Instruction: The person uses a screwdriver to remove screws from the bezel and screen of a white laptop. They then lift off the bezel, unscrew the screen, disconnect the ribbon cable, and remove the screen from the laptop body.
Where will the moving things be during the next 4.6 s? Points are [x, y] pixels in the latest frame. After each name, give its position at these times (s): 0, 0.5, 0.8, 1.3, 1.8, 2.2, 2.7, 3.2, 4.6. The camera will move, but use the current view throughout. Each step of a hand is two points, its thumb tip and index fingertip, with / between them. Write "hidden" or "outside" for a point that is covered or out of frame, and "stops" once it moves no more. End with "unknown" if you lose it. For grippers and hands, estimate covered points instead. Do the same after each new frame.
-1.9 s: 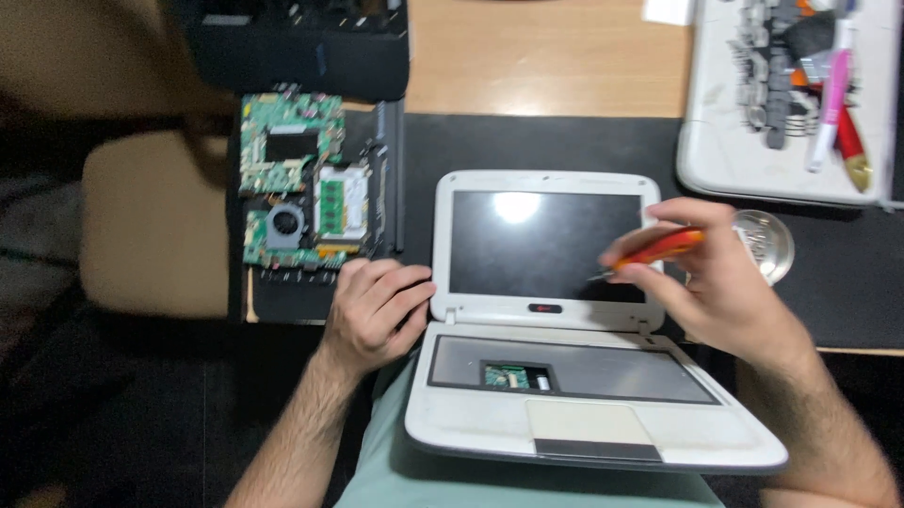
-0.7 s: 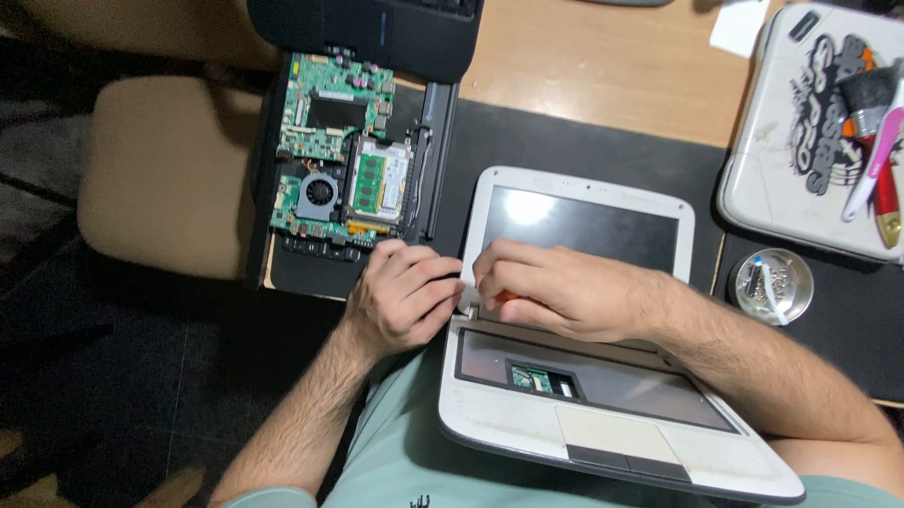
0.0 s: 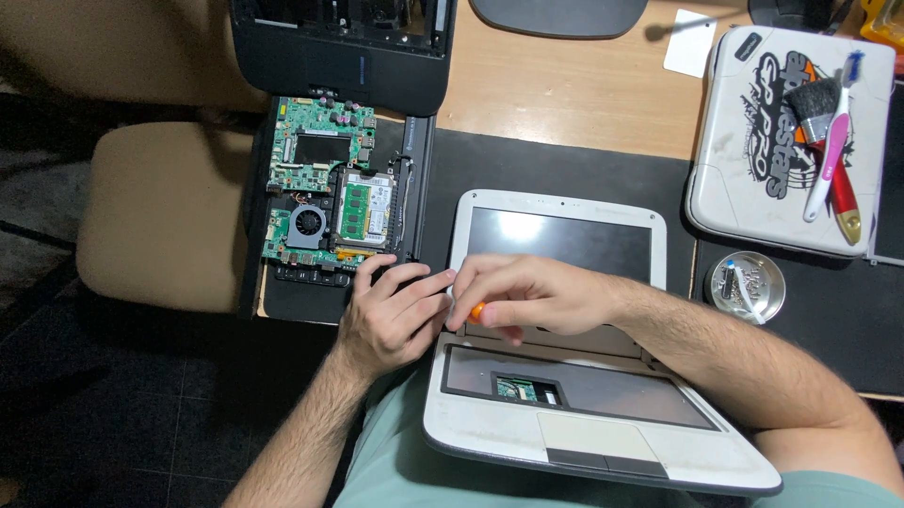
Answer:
orange-handled screwdriver: [477, 312] [470, 309] [467, 303] [479, 308] [472, 303] [476, 305] [476, 290] [477, 293] [609, 251]
right hand: [478, 317]/[454, 328] [476, 298]/[436, 304] [475, 294]/[440, 309] [475, 330]/[460, 310] [478, 285]/[448, 312] [481, 323]/[455, 298] [475, 289]/[441, 290] [473, 292]/[434, 290] [640, 242]/[586, 242]

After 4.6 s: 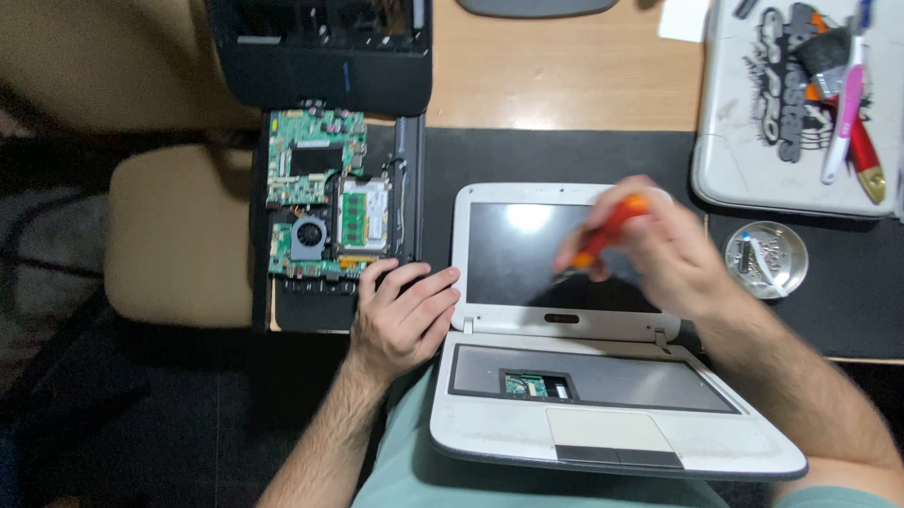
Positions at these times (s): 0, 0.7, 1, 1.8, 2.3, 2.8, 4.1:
orange-handled screwdriver: [605, 236] [856, 264] [882, 265] [822, 289] [757, 290] [764, 278] [737, 291]
white laptop: [565, 337] [565, 337] [565, 337] [567, 336] [560, 337] [561, 324] [556, 354]
white screen bezel: [564, 261] [564, 261] [564, 261] [567, 262] [564, 262] [570, 241] [559, 281]
left hand: [455, 303]/[461, 293] [449, 280]/[453, 275] [451, 280]/[454, 277] [474, 309]/[458, 239] [456, 309]/[428, 222] [451, 270]/[447, 217] [465, 315]/[455, 252]
right hand: [634, 224]/[581, 229] [811, 254]/[815, 258] [851, 253]/[856, 257] [751, 284]/[815, 283] [719, 287]/[715, 312] [729, 272]/[721, 291] [695, 299]/[698, 311]

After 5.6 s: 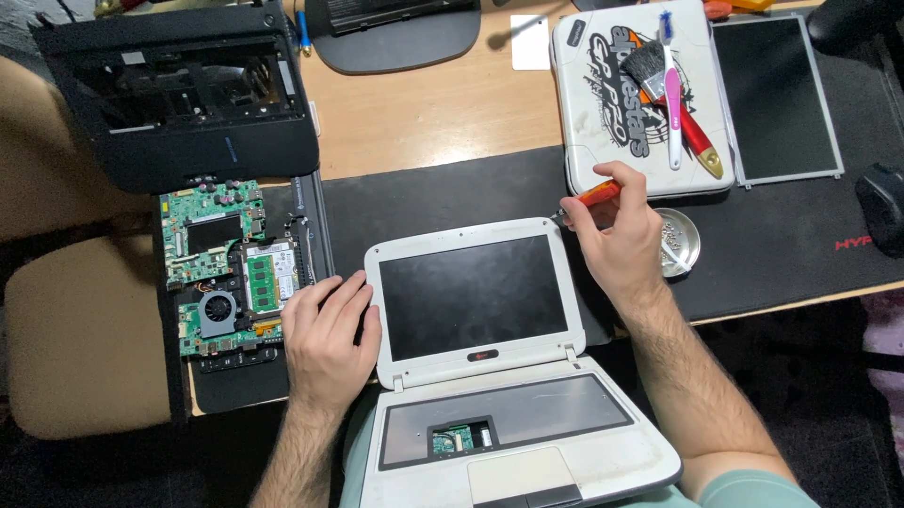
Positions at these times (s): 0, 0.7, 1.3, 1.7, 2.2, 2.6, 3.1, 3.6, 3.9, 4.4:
orange-handled screwdriver: [590, 198] [577, 198] [572, 187] [565, 172] [561, 161] [546, 169] [463, 176] [359, 199] [358, 202] [355, 230]
right hand: [568, 202]/[599, 171] [556, 210]/[579, 182] [561, 204]/[579, 164] [550, 204]/[559, 145] [544, 175]/[563, 113] [538, 205]/[532, 130] [454, 212]/[448, 128] [352, 227]/[338, 162] [350, 232]/[337, 169] [358, 245]/[336, 208]

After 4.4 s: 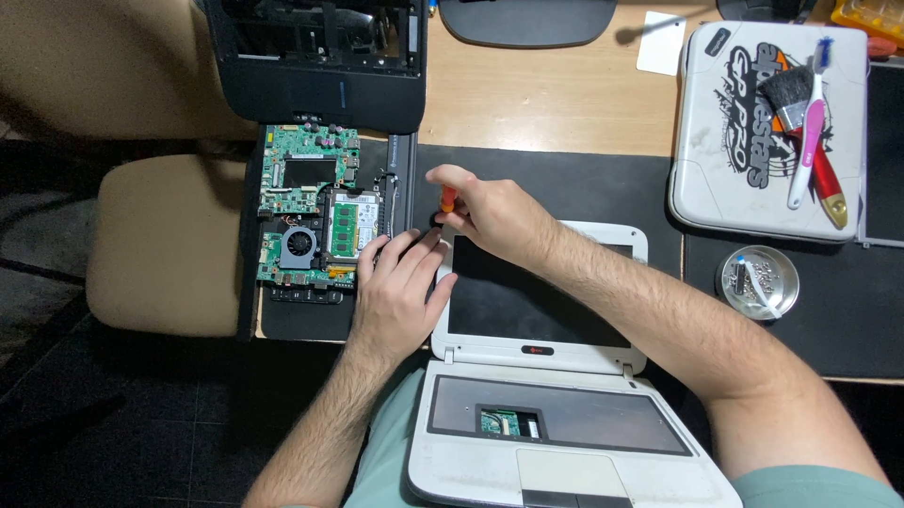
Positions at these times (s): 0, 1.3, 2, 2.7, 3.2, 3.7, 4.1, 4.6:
orange-handled screwdriver: [448, 200] [452, 195] [443, 205] [496, 157] [505, 168] [503, 170] [504, 171] [482, 203]
left hand: [454, 274]/[446, 246] [453, 274]/[446, 246] [454, 275]/[446, 248] [463, 253]/[450, 227] [483, 233]/[450, 219] stops
right hand: [445, 216]/[436, 175] [447, 211]/[441, 166] [443, 216]/[424, 175] [480, 190]/[484, 116] [484, 199]/[501, 132] [482, 198]/[501, 135] [480, 196]/[502, 136] [475, 212]/[478, 177]

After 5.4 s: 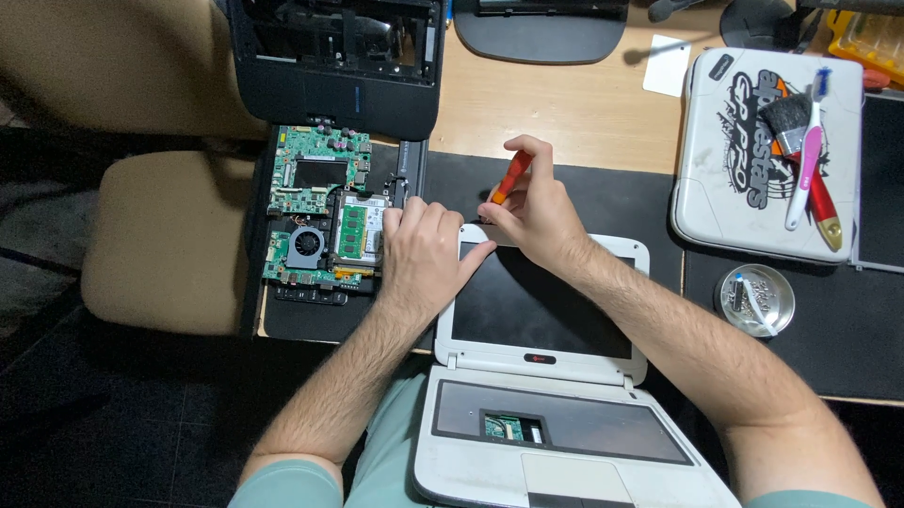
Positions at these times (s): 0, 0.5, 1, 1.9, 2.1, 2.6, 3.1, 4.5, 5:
orange-handled screwdriver: [507, 182] [498, 178] [536, 176] [527, 183] [559, 169] [626, 191] [648, 182] [668, 149] [668, 149]
left hand: [492, 247]/[458, 226] [492, 244]/[458, 227] [494, 244]/[455, 227] [496, 245]/[459, 227] [509, 252]/[462, 221] [564, 262]/[511, 222] [586, 265]/[542, 235] [520, 255]/[474, 227] [495, 252]/[459, 229]
right hand: [485, 206]/[507, 149] [478, 210]/[490, 145] [513, 208]/[534, 141] [509, 211]/[528, 146] [535, 196]/[564, 129] [599, 209]/[652, 147] [636, 187]/[683, 129] [615, 260]/[649, 241] [637, 266]/[654, 253]

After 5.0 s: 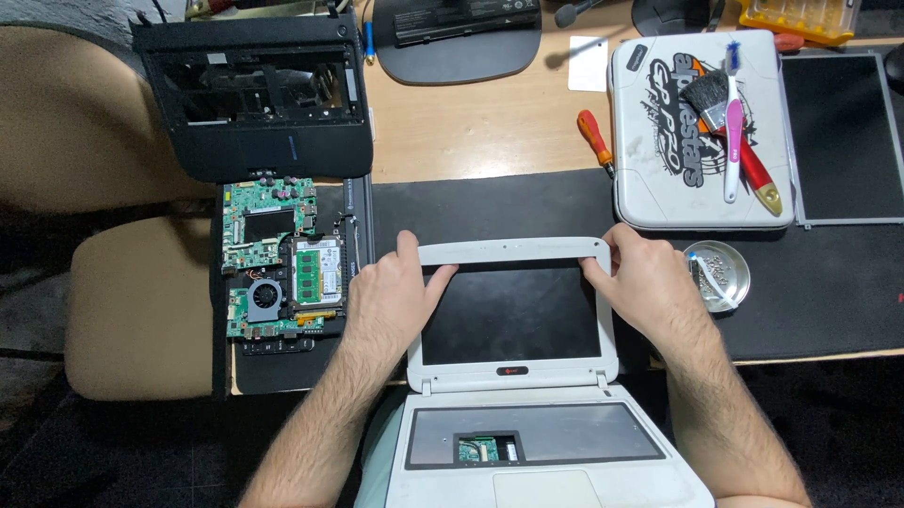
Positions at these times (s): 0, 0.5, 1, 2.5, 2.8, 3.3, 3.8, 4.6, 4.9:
orange-handled screwdriver: [596, 143] [596, 143] [596, 143] [596, 143] [596, 143] [596, 143] [596, 143] [594, 130] [639, 236]
white screen bezel: [511, 313] [510, 313] [518, 319] [488, 166] [484, 145] stops
left hand: [450, 270]/[413, 253] [424, 295]/[402, 263] [419, 375]/[402, 366] [427, 227]/[395, 186] [425, 207]/[402, 178] [438, 213]/[427, 191] [444, 313]/[449, 301] [443, 314]/[441, 311] [426, 332]/[423, 327]
right hand: [590, 259]/[606, 244] [588, 302]/[612, 266] [611, 366]/[615, 335] [574, 224]/[561, 199] [558, 206]/[544, 190] [554, 204]/[541, 191] [592, 242]/[587, 231] [591, 141]/[596, 101] [618, 247]/[648, 203]

